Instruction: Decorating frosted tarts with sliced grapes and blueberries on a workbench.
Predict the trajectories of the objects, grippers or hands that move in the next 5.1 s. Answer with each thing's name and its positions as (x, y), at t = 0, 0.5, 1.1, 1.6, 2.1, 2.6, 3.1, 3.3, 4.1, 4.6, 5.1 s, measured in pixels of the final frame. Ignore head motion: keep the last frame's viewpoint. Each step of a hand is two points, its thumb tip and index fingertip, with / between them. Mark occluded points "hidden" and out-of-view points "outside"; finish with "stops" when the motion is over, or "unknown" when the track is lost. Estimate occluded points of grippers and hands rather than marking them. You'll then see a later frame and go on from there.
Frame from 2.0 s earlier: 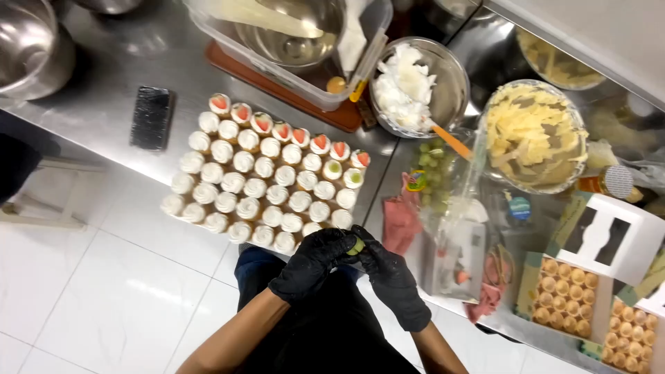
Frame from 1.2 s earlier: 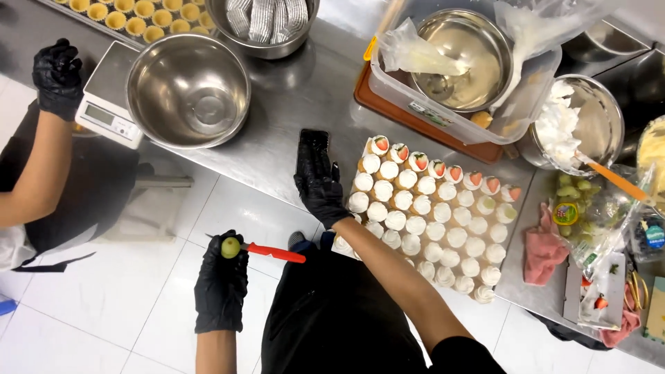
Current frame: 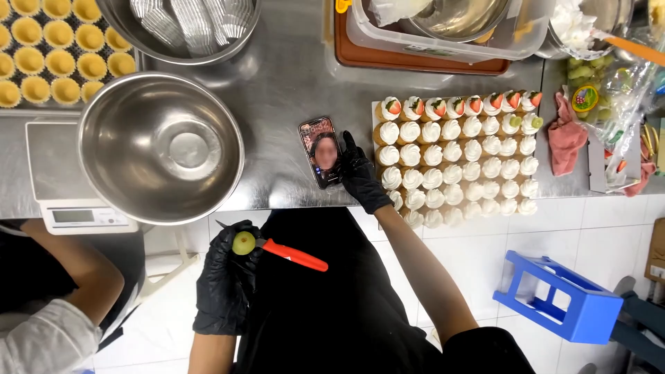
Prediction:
red-handled paring knife: (276, 248) (283, 241) (285, 231) (328, 153) (331, 156) (334, 159) (336, 161) (329, 178) (308, 233) (307, 234) (302, 230)
smartphone: (322, 152) (320, 147) (316, 147) (317, 143) (312, 135) (308, 137) (310, 137) (312, 146) (318, 159) (316, 154) (313, 153)
green grape: (243, 243) (249, 234) (252, 225) (301, 148) (304, 151) (307, 153) (310, 155) (302, 168) (278, 226) (277, 228) (273, 225)
left hand: (228, 238)/(243, 226) (233, 231)/(248, 219) (234, 221)/(246, 211) (296, 149)/(305, 143) (293, 148)/(299, 143) (297, 148)/(307, 143) (300, 151)/(306, 146) (289, 162)/(294, 156) (275, 224)/(277, 214) (267, 221)/(276, 216) (263, 221)/(271, 214)
right hand: (342, 157)/(346, 134) (327, 150)/(343, 120) (326, 153)/(337, 123) (311, 158)/(331, 141) (314, 157)/(327, 126) (322, 159)/(331, 127) (318, 158)/(329, 127) (314, 165)/(327, 144) (328, 184)/(345, 153) (329, 162)/(331, 135) (326, 162)/(333, 143)

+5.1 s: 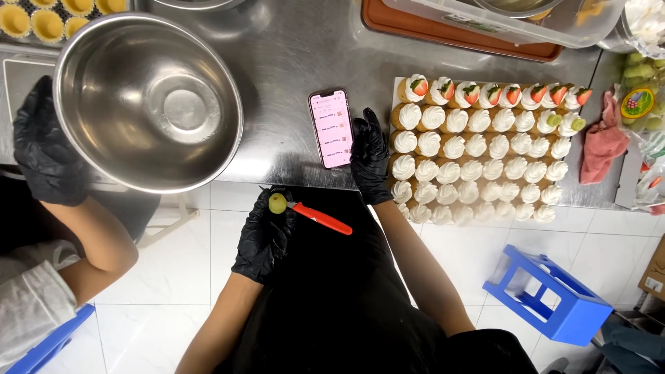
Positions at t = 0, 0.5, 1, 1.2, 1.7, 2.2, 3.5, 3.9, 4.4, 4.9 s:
red-handled paring knife: (309, 213) (307, 212) (307, 210) (307, 208) (310, 211) (346, 225) (360, 240) (359, 245) (363, 250) (353, 260)
green grape half: (577, 124) (577, 124) (577, 124) (577, 124) (577, 124) (577, 124) (589, 142) (600, 163) (588, 166) hidden
green grape: (277, 203) (275, 202) (275, 200) (276, 199) (279, 202) (323, 209) (339, 246) (339, 253) (344, 259) (334, 273)
left hand: (268, 197)/(277, 190) (265, 197)/(275, 190) (266, 195)/(276, 187) (268, 192)/(278, 186) (268, 197)/(279, 189) (313, 200)/(320, 196) (333, 244)/(336, 231) (334, 252)/(336, 238) (340, 260)/(338, 243) (325, 272)/(329, 256)
right hand: (344, 140)/(356, 121) (355, 141)/(363, 106) (355, 120)/(346, 115) (336, 132)/(335, 114) (337, 134)/(335, 113) (364, 199)/(376, 180) (582, 149)/(596, 121) (586, 168)/(613, 141) (576, 171)/(597, 151) (551, 138)/(561, 115)

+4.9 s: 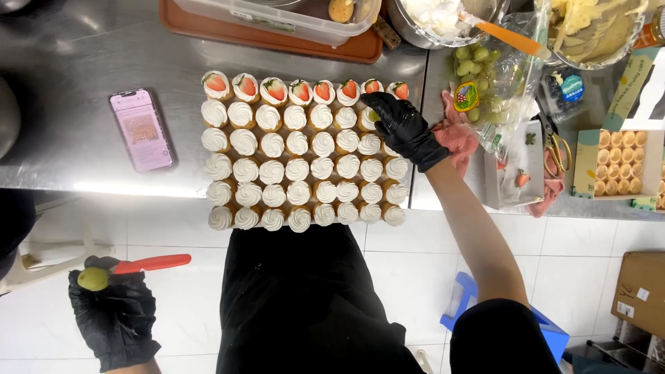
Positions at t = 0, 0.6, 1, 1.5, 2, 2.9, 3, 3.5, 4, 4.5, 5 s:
red-handled paring knife: (133, 266) (137, 260) (152, 254) (276, 226) (315, 237) (369, 153) (368, 145) (349, 136) (361, 128) (313, 195) (296, 206)
green grape half: (373, 115) (378, 133) (372, 147) stops
green grape: (93, 278) (98, 269) (111, 263) (245, 224) (241, 228) (228, 242) (232, 242) (223, 244) (238, 239) (244, 235) (255, 213)
green grape half: hidden hidden hidden hidden hidden (355, 149) (356, 146) (346, 138) stops
left hand: (74, 277)/(88, 261) (80, 268)/(94, 255) (92, 256)/(104, 245) (215, 222)/(227, 208) (253, 222)/(266, 202) (234, 230)/(237, 220) (236, 229)/(244, 221) (228, 233)/(242, 224) (232, 233)/(244, 221) (247, 227)/(255, 215) (252, 229)/(273, 214)
right hand: (380, 125)/(365, 98) (379, 140)/(373, 112) (376, 155)/(365, 130) (292, 262)/(281, 226) (322, 251)/(295, 229) (345, 165)/(348, 141) (344, 157)/(352, 131) (340, 146)/(343, 124) (346, 133)/(348, 117) (290, 211)/(286, 185) (277, 223)/(274, 194)

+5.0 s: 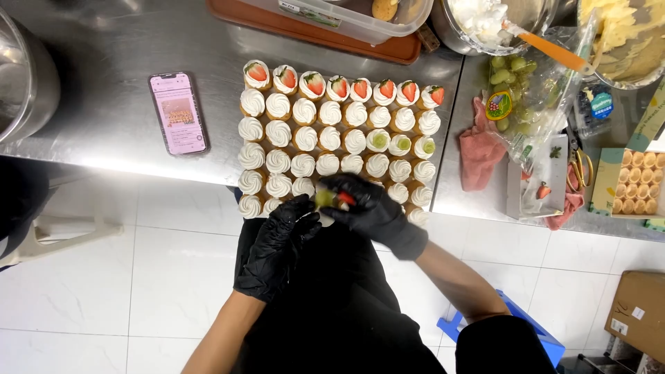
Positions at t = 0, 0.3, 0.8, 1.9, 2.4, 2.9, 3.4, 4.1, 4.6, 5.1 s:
red-handled paring knife: (342, 197) (369, 138) (373, 141) hidden (504, 137) (501, 127) (497, 117) (530, 138) (440, 217) (337, 208)
green grape: (324, 197) (362, 141) (362, 142) (350, 141) stops
green grape: hidden hidden hidden hidden hidden hidden hidden (527, 130) (415, 209) (334, 193)
clear plastic bag of grapes: (525, 93) (525, 93) (525, 93) (525, 93) (517, 99) (535, 106) (503, 91) (525, 96) (510, 106) (510, 106)
left hand: (295, 216)/(313, 203) (272, 210)/(284, 197) (254, 213)/(264, 203) (218, 201)/(230, 185) (254, 189)/(257, 177) (254, 199)/(259, 183) (260, 195)/(267, 182) (275, 209)/(279, 193) (404, 209)/(404, 189) (313, 186)/(335, 182)
right hand: (321, 212)/(321, 183) (354, 149)/(360, 124) (357, 148)/(364, 127) (521, 124)/(521, 122) (496, 139)/(501, 126) (523, 154)/(523, 151) (499, 116)/(500, 114) (510, 135)/(535, 118) (407, 227)/(432, 191) (353, 242)/(349, 209)

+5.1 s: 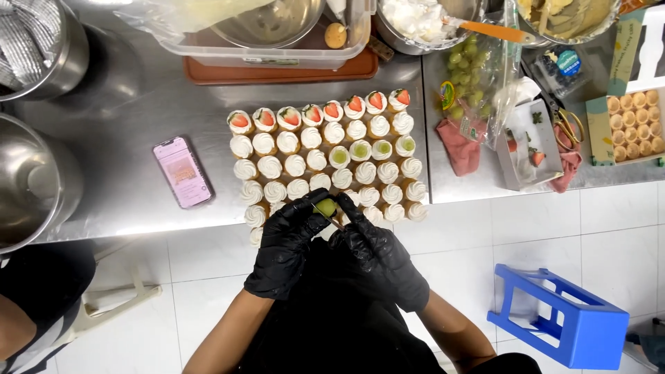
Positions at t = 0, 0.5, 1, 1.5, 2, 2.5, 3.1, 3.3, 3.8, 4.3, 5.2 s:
red-handled paring knife: (330, 219) (295, 221) (306, 234) (305, 249) (330, 158) (282, 231) (303, 168) (294, 164) (533, 122) (521, 121) (499, 117)
green grape: (325, 207) (305, 222) (303, 232) (309, 244) (260, 231) (265, 229) (299, 168) (298, 167) stops
left hand: (307, 204)/(328, 196) (288, 235)/(304, 221) (292, 228)/(300, 213) (300, 226)/(305, 212) (250, 214)/(260, 208) (243, 214)/(256, 223) (206, 207)/(246, 193) (192, 212)/(232, 198) (183, 218)/(219, 200) (193, 254)/(224, 232) (284, 238)/(297, 219)
right hand: (351, 247)/(342, 218) (299, 234)/(301, 207) (327, 245)/(317, 232) (316, 243)/(316, 230) (320, 164)/(325, 148) (278, 240)/(275, 218) (293, 178)/(297, 156) (295, 172)/(295, 153) (516, 120)/(518, 108) (481, 100)/(480, 90) (478, 120)/(475, 114)

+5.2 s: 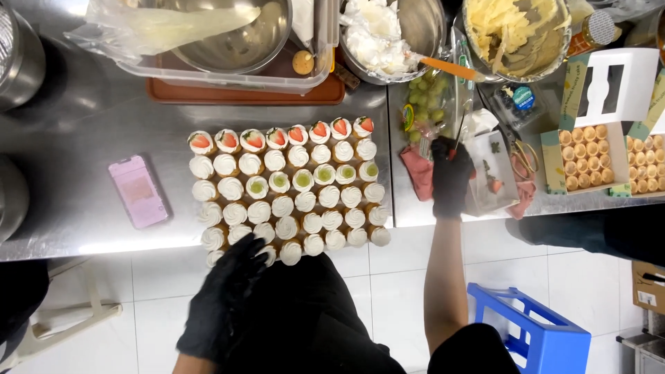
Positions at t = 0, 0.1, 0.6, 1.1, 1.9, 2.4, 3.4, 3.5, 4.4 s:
red-handled paring knife: (455, 146) (403, 191) (248, 236) (215, 234) (209, 238) (214, 249) (232, 181) (223, 179) (170, 223)
green grape: hidden (378, 189) (243, 223) (222, 234) (216, 243) (205, 243) (178, 233) (178, 234) (179, 225)
green grape half: hidden hidden hidden hidden hidden hidden hidden (213, 181) (198, 182)
left hand: (236, 259)/(254, 240) (269, 248)/(287, 237) (242, 233)/(246, 209) (226, 251)/(226, 225) (210, 262)/(212, 240) (197, 244)/(208, 232) (153, 221)/(181, 211) (153, 222)/(179, 211) (146, 216)/(179, 203)
right hand: (435, 148)/(434, 142) (381, 190)/(381, 175) (263, 255)/(256, 249) (230, 264)/(228, 229) (220, 254)/(224, 223) (192, 270)/(203, 241) (231, 188)/(229, 170) (220, 194)/(218, 172) (172, 234)/(170, 212)

